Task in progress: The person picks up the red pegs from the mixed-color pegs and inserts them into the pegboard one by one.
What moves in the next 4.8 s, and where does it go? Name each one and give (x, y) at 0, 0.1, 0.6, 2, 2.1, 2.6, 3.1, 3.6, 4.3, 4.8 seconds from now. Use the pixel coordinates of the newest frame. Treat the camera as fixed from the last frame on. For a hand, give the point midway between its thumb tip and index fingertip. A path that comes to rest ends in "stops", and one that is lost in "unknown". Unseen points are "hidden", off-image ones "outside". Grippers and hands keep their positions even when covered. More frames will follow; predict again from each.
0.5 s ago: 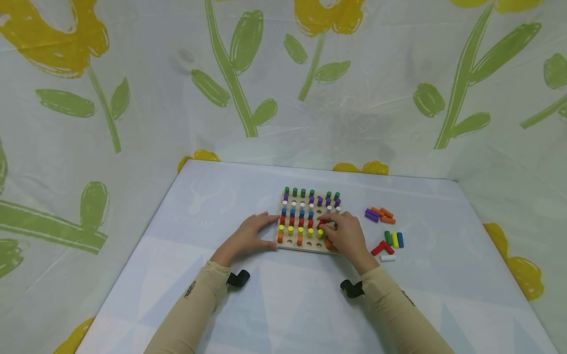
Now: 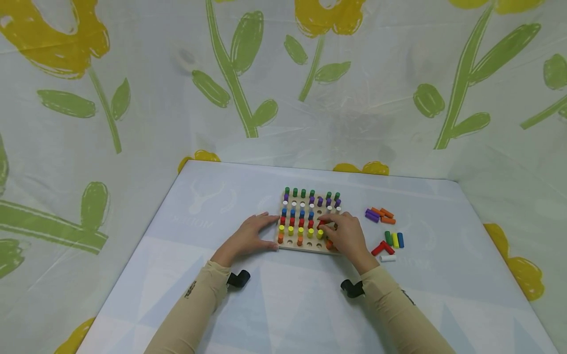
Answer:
right hand: (318, 225) (318, 225) (318, 226) (324, 225) (324, 225) (327, 225) (331, 224) (333, 224) (338, 225) (341, 225)

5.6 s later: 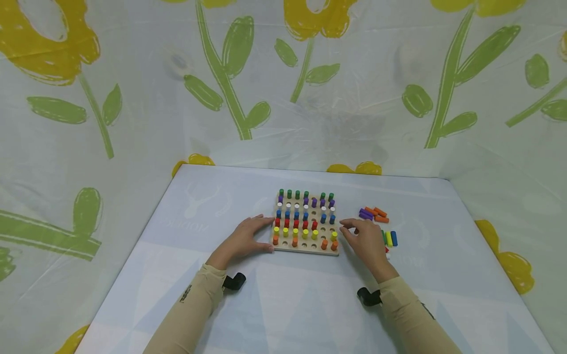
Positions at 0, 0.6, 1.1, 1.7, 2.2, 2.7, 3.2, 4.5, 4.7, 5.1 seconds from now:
right hand: (340, 227) (342, 228) (346, 228) (353, 229) (357, 231) (359, 232) (362, 234) (368, 242) stops

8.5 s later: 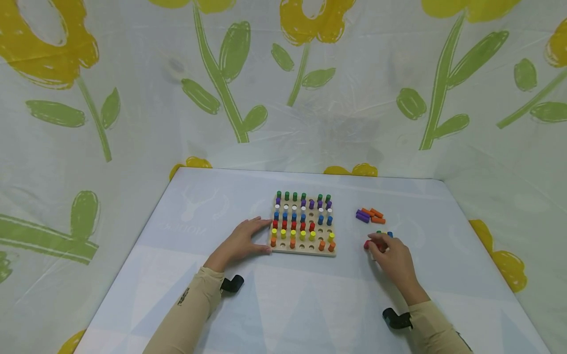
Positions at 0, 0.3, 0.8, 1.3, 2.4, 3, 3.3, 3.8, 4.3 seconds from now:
red peg: (367, 244) (367, 244) (366, 243) (367, 243) (367, 241) (365, 239) (362, 237) (357, 235) (353, 232)
right hand: (369, 242) (371, 240) (371, 240) (367, 242) (367, 241) (365, 238) (363, 236) (357, 233) (353, 232)

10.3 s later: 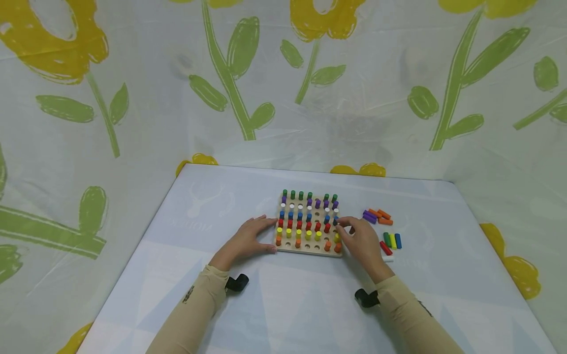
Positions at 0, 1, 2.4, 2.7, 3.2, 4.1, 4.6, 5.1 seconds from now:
right hand: (336, 226) (341, 228) (353, 233) (355, 233) (359, 235) (369, 238) (374, 240) (377, 241)

